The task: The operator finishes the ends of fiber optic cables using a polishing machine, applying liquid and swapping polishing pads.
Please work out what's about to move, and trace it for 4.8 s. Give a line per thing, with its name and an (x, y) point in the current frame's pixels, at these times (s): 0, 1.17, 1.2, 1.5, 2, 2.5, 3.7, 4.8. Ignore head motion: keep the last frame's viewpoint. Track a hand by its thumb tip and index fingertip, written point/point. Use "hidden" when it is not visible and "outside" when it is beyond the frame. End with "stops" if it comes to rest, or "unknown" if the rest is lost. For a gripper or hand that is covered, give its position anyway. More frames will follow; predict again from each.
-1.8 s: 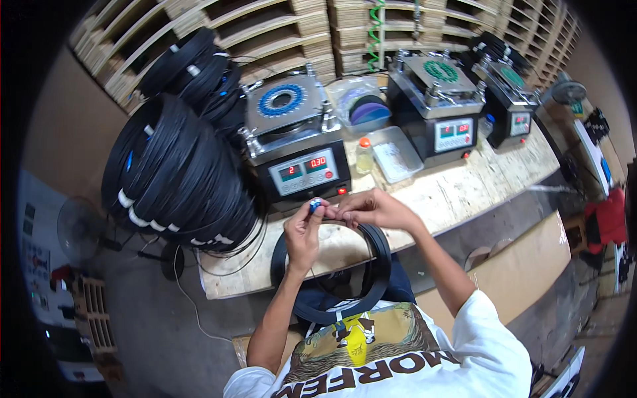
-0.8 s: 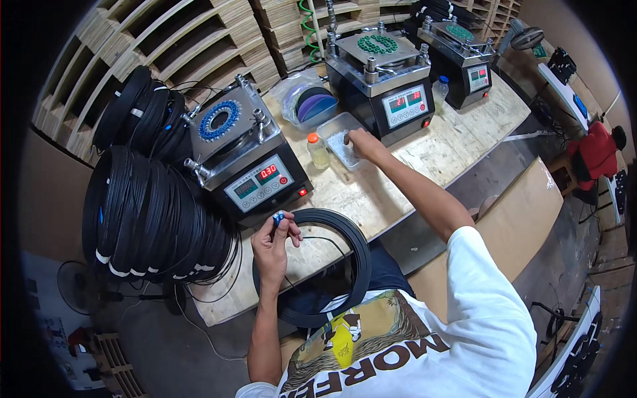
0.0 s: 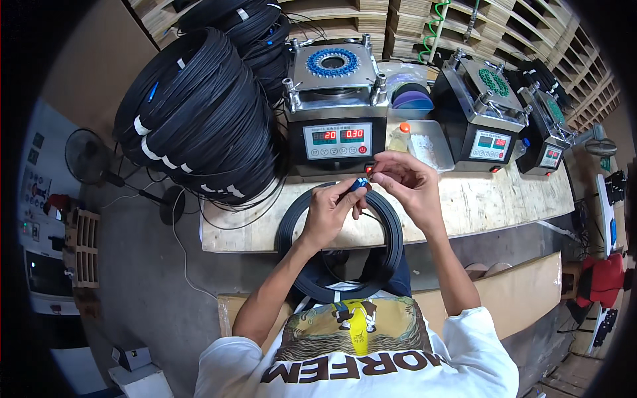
black fiber cable coil with blue connectors: (339, 244) (348, 241) (349, 242) (352, 242) (347, 242) (342, 242) stops
right hand: (380, 178)/(378, 156) (414, 147)/(410, 137) (421, 146)/(416, 138) (423, 155)/(422, 152) (430, 154)/(426, 151) (428, 150)/(423, 150) (328, 216)/(330, 212) (375, 186)/(369, 176)

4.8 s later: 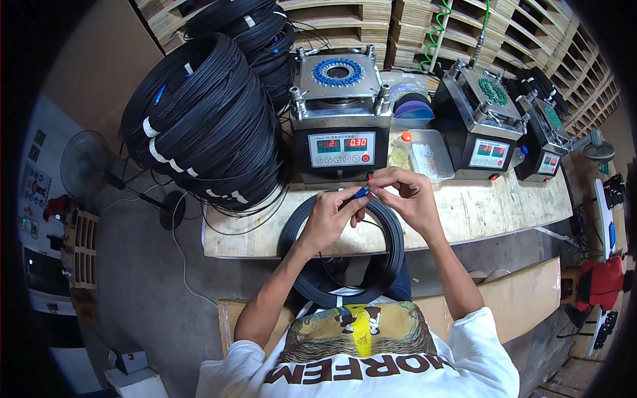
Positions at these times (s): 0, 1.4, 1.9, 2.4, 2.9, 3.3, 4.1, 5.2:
black fiber cable coil with blue connectors: (340, 248) (344, 247) (340, 250) (342, 249) (342, 249) (341, 248) (180, 168) (187, 83)
left hand: (367, 198)/(372, 197) (289, 194)/(288, 176) (293, 194)/(288, 188) (297, 209)/(302, 217) (312, 220)/(305, 211) (314, 221)/(312, 192) (139, 83)/(126, 68) (165, 60)/(163, 60)
right hand: (378, 194)/(373, 184) (393, 195)/(384, 184) (387, 201)/(377, 192) (383, 201)/(374, 202) (375, 203)/(378, 205) (367, 213)/(367, 188) (253, 45)/outside (215, 39)/(204, 25)

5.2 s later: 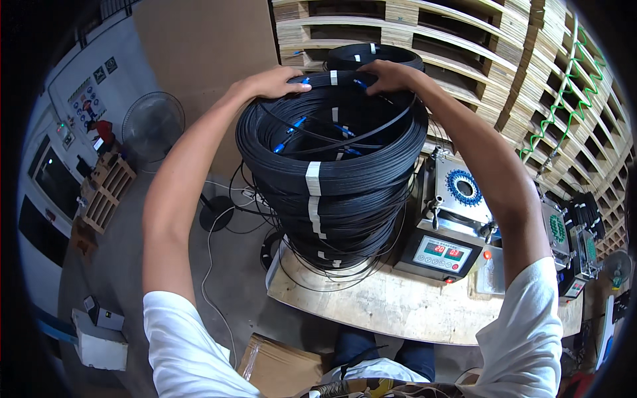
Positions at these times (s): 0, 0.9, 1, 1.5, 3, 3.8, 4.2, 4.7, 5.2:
black fiber cable coil with blue connectors: (331, 131) (328, 132) (331, 130) (327, 131) (318, 125) stops
left hand: (309, 87)/(299, 83) (309, 95)/(308, 74) (310, 95)/(309, 73) (311, 96)/(308, 74) (421, 285)/(441, 267) (427, 301)/(425, 270) (416, 295)/(413, 270) (598, 215)/(589, 212) (594, 206)/(581, 204)
right hand: (364, 95)/(354, 71) (361, 98)/(350, 73) (362, 98)/(350, 73) (362, 98)/(351, 72) (573, 292)/(576, 279) (584, 318)/(584, 311) (605, 275)/(606, 268) (607, 236)/(606, 232) (600, 226)/(590, 237)

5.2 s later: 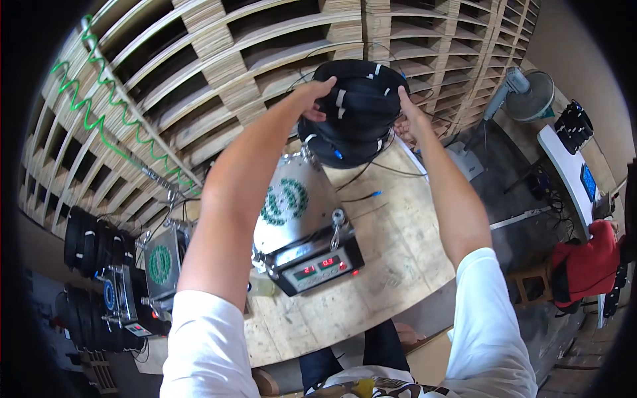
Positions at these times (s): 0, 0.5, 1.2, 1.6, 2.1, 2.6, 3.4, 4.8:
black fiber cable coil with blue connectors: (360, 90) (367, 88) (340, 54) (284, 154) (296, 223) (307, 232) (308, 235) (308, 262)
left hand: (338, 79)/(318, 98) (341, 87)/(322, 91) (267, 46)/(239, 34) (135, 187)/(155, 153) (205, 252)/(227, 235) (234, 261)/(238, 242) (239, 229)/(237, 220) (106, 96)/(121, 76)
right hand: (395, 87)/(393, 115) (397, 92)/(401, 98) (420, 77)/(420, 73) (405, 118)/(402, 125) (379, 170)/(359, 164) (368, 185)/(353, 169) (379, 186)/(366, 179) outside

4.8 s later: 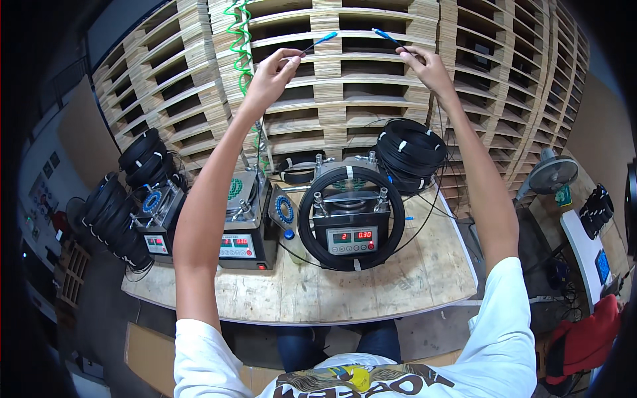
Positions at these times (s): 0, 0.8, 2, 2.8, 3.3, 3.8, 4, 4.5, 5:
left hand: (301, 59)/(305, 57) (363, 162)/(353, 142) (363, 200)/(363, 195) (365, 194)/(364, 195) (366, 182)/(366, 175) (373, 205)/(374, 199) (378, 201)/(374, 198) (371, 195)/(369, 192) (363, 203)/(363, 199)
right hand: (401, 52)/(395, 52) (364, 139)/(354, 139) (374, 195)/(363, 185) (370, 210)/(367, 202) (375, 207)/(372, 203) (374, 214)/(368, 207) (376, 214)/(371, 207) (380, 217)/(374, 212) (378, 216)/(373, 212)

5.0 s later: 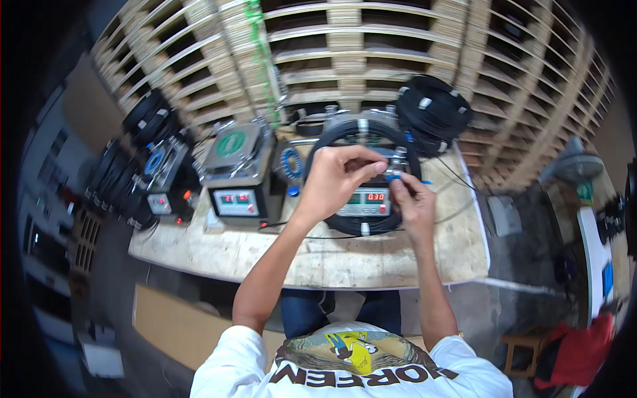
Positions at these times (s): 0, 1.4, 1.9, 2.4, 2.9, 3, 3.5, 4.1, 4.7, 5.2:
left hand: (381, 166)/(381, 161) (337, 128)/(342, 113) (375, 101)/(377, 93) (347, 104)/(349, 102) (342, 111)/(343, 111) (341, 110)/(343, 111) (343, 111)/(343, 111) (355, 117)/(353, 116) (359, 118)/(362, 116) (356, 121)/(353, 118)
right hand: (397, 182)/(392, 176) (401, 131)/(395, 126) (400, 102)/(396, 97) (384, 108)/(382, 104) (379, 119)/(376, 117) (379, 117)/(375, 117) (374, 124)/(370, 120) (383, 123)/(378, 123) (382, 123)/(378, 126) (383, 122)/(376, 118)

